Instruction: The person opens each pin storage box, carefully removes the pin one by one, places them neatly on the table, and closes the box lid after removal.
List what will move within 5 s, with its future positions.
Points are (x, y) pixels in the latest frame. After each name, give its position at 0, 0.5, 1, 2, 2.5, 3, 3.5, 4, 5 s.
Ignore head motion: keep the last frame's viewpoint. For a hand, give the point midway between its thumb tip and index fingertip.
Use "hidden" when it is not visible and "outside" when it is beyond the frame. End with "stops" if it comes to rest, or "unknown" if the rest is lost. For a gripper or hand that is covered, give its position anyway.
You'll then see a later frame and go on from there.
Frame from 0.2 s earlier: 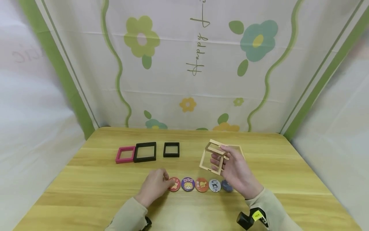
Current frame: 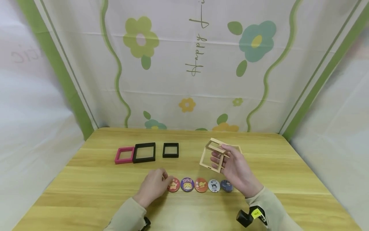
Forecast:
beige hinged pin storage box: (214, 155) (218, 152) (222, 149) (212, 147) (209, 150) (208, 151) (208, 151) (204, 149) (208, 151)
left hand: (171, 182) (168, 169) (169, 167) (170, 168) (170, 169) (171, 169) stops
right hand: (220, 147) (226, 144) (229, 139) (211, 139) (207, 144) (206, 143) (206, 142) (203, 145) (209, 149)

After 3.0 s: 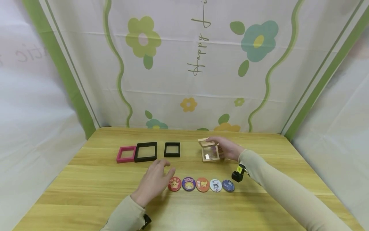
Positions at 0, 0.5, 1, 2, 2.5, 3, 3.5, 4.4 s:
right hand: (207, 143) (207, 142) (205, 145) (210, 149) (212, 152) (212, 153) (212, 156) unknown

